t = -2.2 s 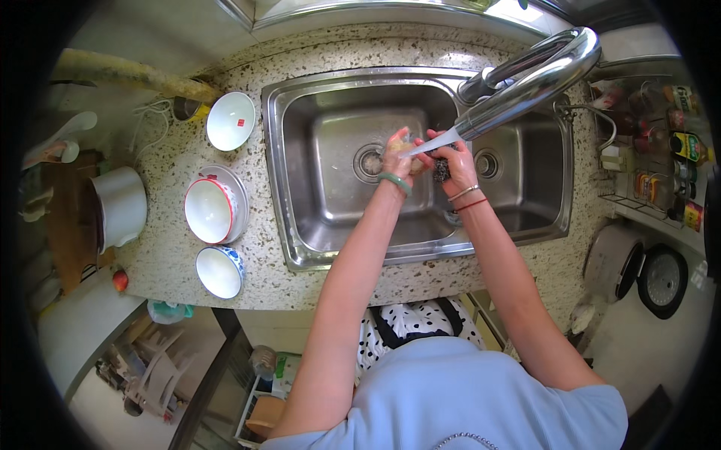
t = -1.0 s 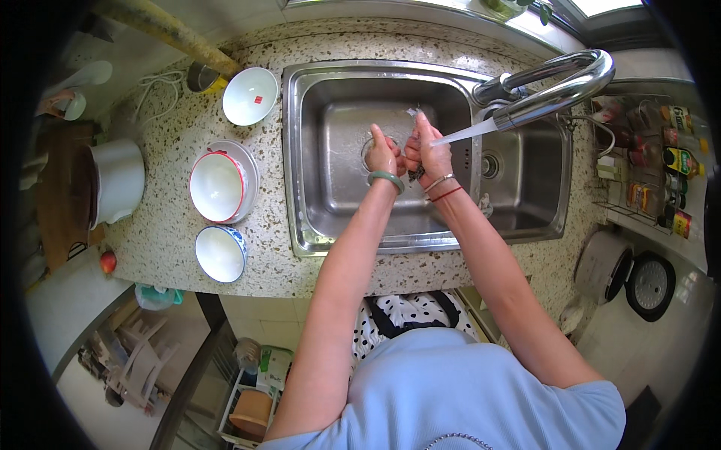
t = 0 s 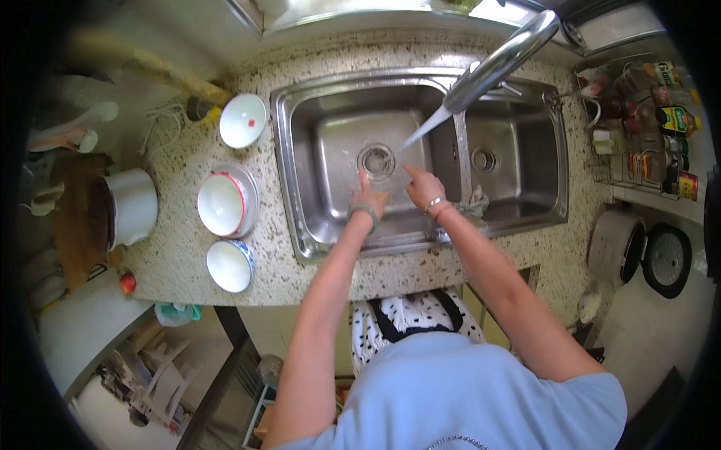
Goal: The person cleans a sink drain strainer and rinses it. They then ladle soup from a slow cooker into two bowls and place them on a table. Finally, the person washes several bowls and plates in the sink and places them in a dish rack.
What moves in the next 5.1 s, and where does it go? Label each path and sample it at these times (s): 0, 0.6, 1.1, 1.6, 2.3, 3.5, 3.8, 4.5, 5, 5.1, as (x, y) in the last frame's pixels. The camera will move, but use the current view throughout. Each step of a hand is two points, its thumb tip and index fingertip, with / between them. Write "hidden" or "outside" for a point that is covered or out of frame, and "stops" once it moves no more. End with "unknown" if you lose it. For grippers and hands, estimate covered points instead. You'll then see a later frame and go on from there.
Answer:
yellow loofah sponge: (372, 198) (432, 187) (390, 180) (365, 188) (374, 177) (339, 147) (345, 163) hidden hidden hidden
steel wool scrubber: hidden (494, 120) (412, 164) (407, 167) (406, 170) (376, 146) (387, 138) hidden hidden hidden
left hand: (381, 183)/(359, 170) (436, 163)/(431, 159) (381, 178)/(379, 173) (365, 162)/(354, 152) (363, 172)/(351, 171) (339, 164)/(342, 160) (338, 163)/(332, 159) unknown
right hand: (400, 177)/(397, 163) (502, 100)/(515, 91) (418, 166)/(412, 144) (410, 170)/(405, 148) (416, 164)/(412, 147) (379, 161)/(382, 137) (387, 144)/(397, 127) unknown

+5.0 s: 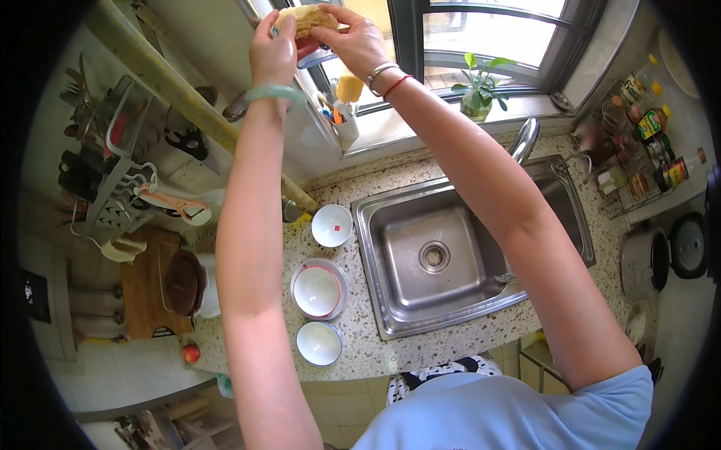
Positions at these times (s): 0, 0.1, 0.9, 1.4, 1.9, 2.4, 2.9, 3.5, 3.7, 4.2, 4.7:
yellow loofah sponge: (306, 21) (308, 21) (302, 43) hidden hidden hidden hidden hidden hidden hidden hidden
left hand: (292, 19)/(283, 13) (294, 28)/(283, 21) (298, 65)/(270, 50) (413, 262)/(415, 259) (402, 281)/(404, 278) (423, 310)/(426, 306) (422, 309)/(425, 305) (437, 301)/(439, 298) (443, 291)/(441, 290) (442, 294)/(439, 294) (451, 303)/(448, 300)
right hand: (311, 31)/(323, 11) (310, 35)/(324, 13) (338, 71)/(344, 45) (454, 271)/(457, 273) (432, 283)/(430, 288) (413, 290)/(406, 292) (421, 257)/(414, 247) (449, 288)/(443, 293) (435, 258)/(428, 256) (409, 251)/(405, 249) (443, 268)/(439, 266)

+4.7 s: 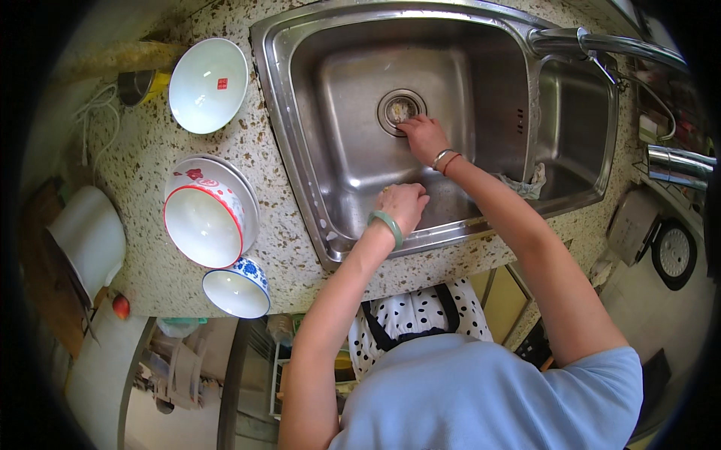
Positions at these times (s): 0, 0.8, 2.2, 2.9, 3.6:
metal drain strainer: (401, 111) (419, 101) (173, 343) (183, 315) (184, 320)
translucent plastic trash bag: (178, 327) (178, 327) (178, 327) (189, 302) (183, 317)
left hand: (426, 198)/(419, 189) (420, 180)/(421, 170) (163, 335)/(168, 326) (175, 312)/(180, 302) (190, 317)/(174, 312)
right hand: (410, 129)/(402, 125) (429, 119)/(424, 117) (186, 350)/(181, 351) (203, 305)/(207, 301) (192, 322)/(197, 319)

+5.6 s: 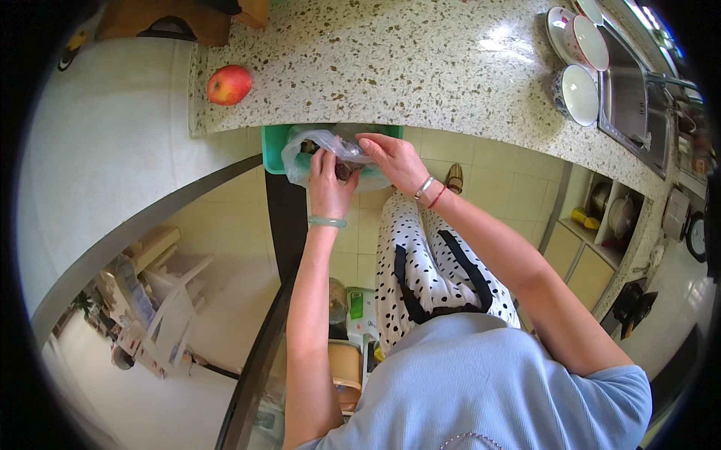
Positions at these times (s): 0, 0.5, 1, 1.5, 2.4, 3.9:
metal drain strainer: (342, 168) (325, 159) (328, 170) (333, 169) (604, 136) (586, 85)
left hand: (355, 174)/(337, 143) (337, 170)/(314, 150) (300, 170)/(321, 150) (303, 167)/(325, 147) (594, 102)/(598, 107) (585, 81)/(574, 85)
right hand: (360, 148)/(359, 138) (357, 138)/(360, 127) (360, 176)/(349, 160) (358, 189)/(344, 172) (620, 135)/(619, 133) (592, 84)/(587, 83)

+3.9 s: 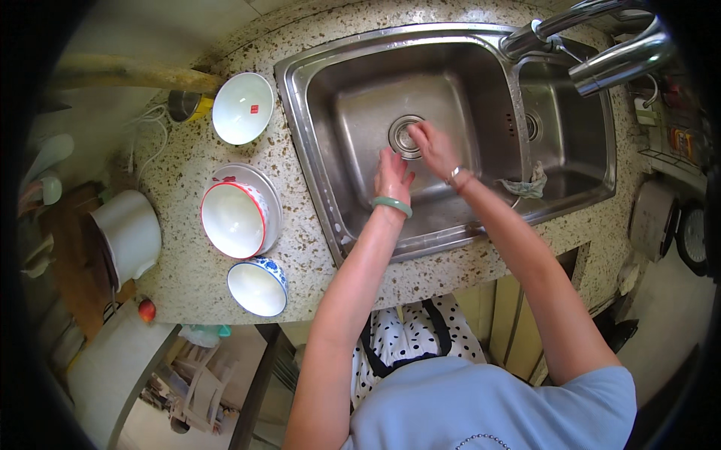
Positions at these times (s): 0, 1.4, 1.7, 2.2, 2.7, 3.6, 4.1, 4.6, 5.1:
white bowl with red stamp: (243, 108) (243, 108) (243, 108) (243, 108) (250, 103) (137, 303) (148, 338) (140, 337) (167, 352)
brown slow cooker lid: (94, 257) (94, 257) (94, 257) (94, 257) (94, 257) (94, 257) (91, 267) (87, 278) (108, 368)
left hand: (385, 148)/(392, 147) (412, 144)/(408, 137) (276, 116)/(300, 116) (296, 171)/(286, 145) (210, 237)/(225, 217) (162, 296)/(174, 279) (167, 339)/(172, 324) (158, 338)/(163, 328) (183, 356)/(178, 344)
right hand: (410, 135)/(413, 130) (492, 113)/(478, 104) (465, 118)/(446, 117) (400, 169)/(392, 176) (289, 87)/(297, 102) (170, 254)/(187, 256) (89, 247)/(93, 233) (89, 250)/(90, 236) (113, 333)/(113, 324)

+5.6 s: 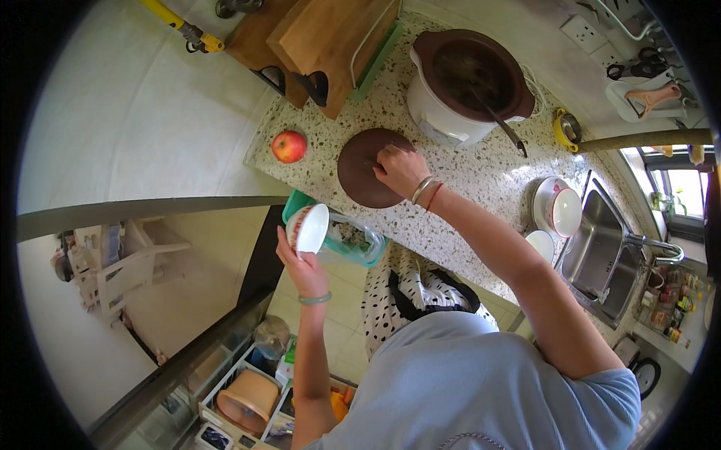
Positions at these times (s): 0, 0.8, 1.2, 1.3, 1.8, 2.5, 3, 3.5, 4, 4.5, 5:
white bowl with red stamp: (309, 229) (346, 177) (373, 162) (379, 159) (431, 141) (444, 131) (440, 125) (437, 123) (436, 118) (442, 97) (460, 77)
brown slow cooker lid: (376, 168) (377, 151) (401, 126) (418, 122) stops
metal soup ladle: (498, 119) (498, 119) (498, 119) (498, 119) (504, 116) (524, 101) (514, 86) (504, 87) (520, 83) (541, 65) (531, 86)
left hand: (305, 251)/(280, 228) (333, 205)/(333, 192) (352, 191)/(351, 173) (360, 187)/(356, 169) (401, 167)/(397, 149) (415, 154)/(407, 141) (412, 146)/(404, 136) (409, 143)/(403, 136) (406, 135)/(403, 128) (418, 111)/(410, 110) (433, 90)/(427, 90)
right hand: (377, 168)/(385, 164) (377, 169)/(384, 166) (392, 164)/(395, 163) (416, 162)/(420, 167) (498, 117)/(501, 108) (541, 88)/(533, 97) (526, 88)/(526, 85) (509, 85)/(510, 87) (542, 69)/(528, 82) (579, 51)/(560, 62) (567, 81)/(556, 84)

